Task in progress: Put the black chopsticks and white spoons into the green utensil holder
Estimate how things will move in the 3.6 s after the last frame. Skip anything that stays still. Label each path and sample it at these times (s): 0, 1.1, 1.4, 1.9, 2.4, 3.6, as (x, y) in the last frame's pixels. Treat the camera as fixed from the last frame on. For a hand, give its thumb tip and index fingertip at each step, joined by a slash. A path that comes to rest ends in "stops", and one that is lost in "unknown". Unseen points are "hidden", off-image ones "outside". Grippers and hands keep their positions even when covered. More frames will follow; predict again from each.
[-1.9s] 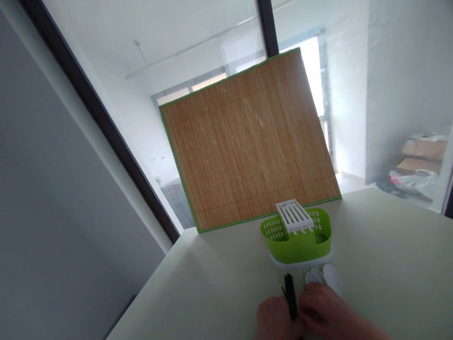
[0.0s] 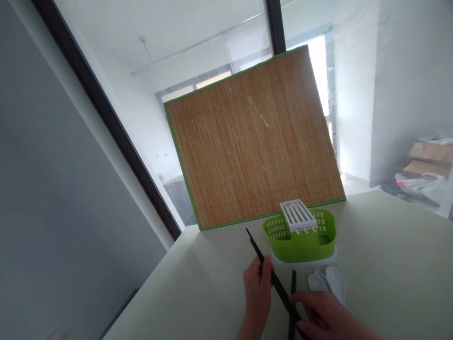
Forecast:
pair of black chopsticks: (277, 284) (297, 275) (292, 270) (272, 210) (281, 218) (283, 218)
left hand: (268, 257)/(271, 273) (296, 268)/(298, 275) (289, 259)/(291, 257) (268, 199)/(266, 198) (279, 207)/(279, 206) (258, 255)/(259, 249)
right hand: (301, 324)/(292, 306) (301, 300)/(308, 310) (302, 302)/(305, 307) (306, 308)/(302, 313) (306, 314)/(305, 317) unknown

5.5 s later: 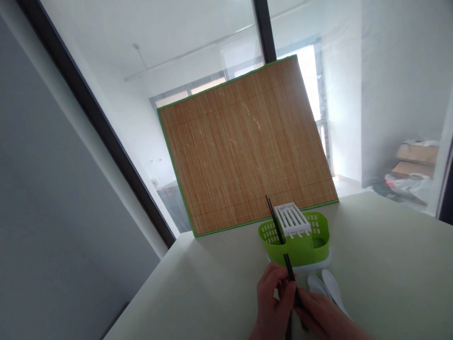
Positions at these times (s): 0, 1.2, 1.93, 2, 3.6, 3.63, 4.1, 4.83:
pair of black chopsticks: (294, 288) (267, 219) (274, 223) stops
pair of black chopsticks: (289, 326) (289, 326) (289, 326) (289, 326) (275, 303) (274, 301) (290, 297) (291, 298)
left hand: (293, 283)/(296, 284) (264, 208)/(263, 208) (269, 212)/(267, 210) (266, 211)/(263, 207) (277, 307)/(279, 307) (278, 302)/(278, 303) (290, 295)/(290, 289) (298, 303)/(300, 300)
right hand: (299, 309)/(291, 308) (302, 314)/(295, 318) (303, 321)/(298, 326) (303, 321)/(298, 325) (302, 305)/(297, 309) (302, 308)/(296, 309) (299, 322)/(292, 317) (295, 320)/(285, 316)

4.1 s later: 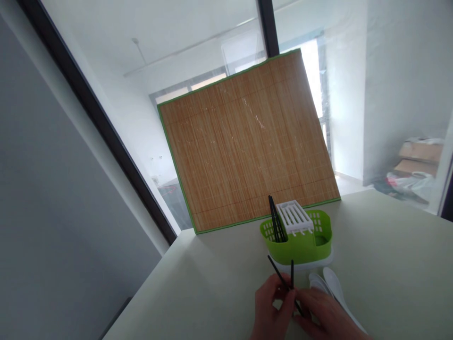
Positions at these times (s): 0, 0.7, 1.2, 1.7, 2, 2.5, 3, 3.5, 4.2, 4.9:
pair of black chopsticks: (294, 295) (295, 296) (297, 293) (298, 288) (259, 215) (269, 217) (267, 218) (271, 219) stops
white spoon: (335, 287) (335, 287) (335, 287) (335, 287) (335, 287) (335, 287) (335, 287) (335, 287) (335, 287) (325, 289)
left hand: (292, 292)/(292, 286) (300, 300)/(302, 297) (299, 293)/(301, 290) (293, 277)/(296, 276) (255, 213)/(254, 208) (268, 211)/(266, 211) (265, 211)/(264, 212) (274, 210)/(270, 210) (275, 207)/(274, 215) (255, 262)/(254, 259)

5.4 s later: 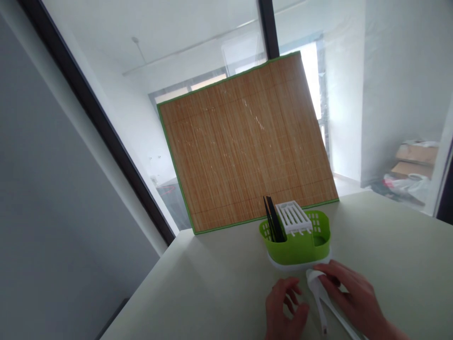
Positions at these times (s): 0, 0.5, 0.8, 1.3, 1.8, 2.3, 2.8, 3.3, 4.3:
white spoon: (316, 291) (309, 294) (308, 292) (273, 242) (262, 211) (268, 221) stops
white spoon: (330, 304) (330, 304) (330, 304) (330, 304) (330, 304) (330, 304) (330, 304) (315, 289) (300, 286)
left hand: (305, 305)/(299, 283) (305, 295)/(305, 289) (299, 293)/(302, 292) (266, 232)/(267, 240) (257, 204)/(258, 209) (265, 219)/(264, 221) (263, 221)/(257, 215) (284, 274)/(281, 263) (292, 283)/(295, 287)
right hand: (321, 279)/(315, 272) (315, 286)/(309, 276) (314, 295)/(307, 283) (301, 304)/(297, 301) (318, 272)/(314, 273) (321, 275)/(316, 276) (319, 280)/(318, 285) (308, 274)/(310, 281) (298, 301)/(300, 306)

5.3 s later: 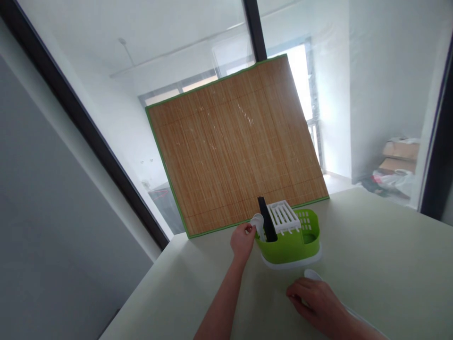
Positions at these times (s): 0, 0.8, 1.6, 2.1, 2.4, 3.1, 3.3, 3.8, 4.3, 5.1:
white spoon: (316, 279) (316, 284) (306, 291) (282, 266) (245, 223) (260, 225) stops
left hand: (253, 227)/(253, 231) (260, 260)/(260, 257) (292, 290)/(292, 281) (270, 262)/(272, 262) (234, 222)/(235, 220) (253, 219)/(251, 224) (253, 220)/(251, 225) (255, 223)/(253, 229) (257, 236)/(255, 249) outside
right hand: (295, 298)/(289, 302) (314, 277)/(311, 270) (298, 277)/(298, 280) (294, 294)/(294, 291) (296, 293)/(287, 279) (298, 303)/(296, 310) (298, 305)/(297, 313) (299, 305)/(296, 312) (298, 304)/(296, 311) (299, 283)/(292, 279)

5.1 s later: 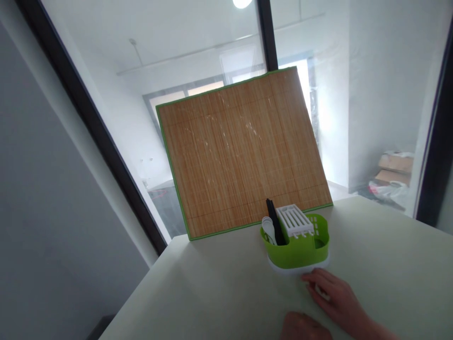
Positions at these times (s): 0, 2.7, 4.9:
pair of black chopsticks: (275, 223) (275, 223) (341, 189)
white spoon: (269, 229) (269, 229) (343, 196)
green utensil holder: (296, 242) (296, 242) (367, 208)
right hand: (311, 287)/(303, 283) (368, 226)/(367, 223) unknown

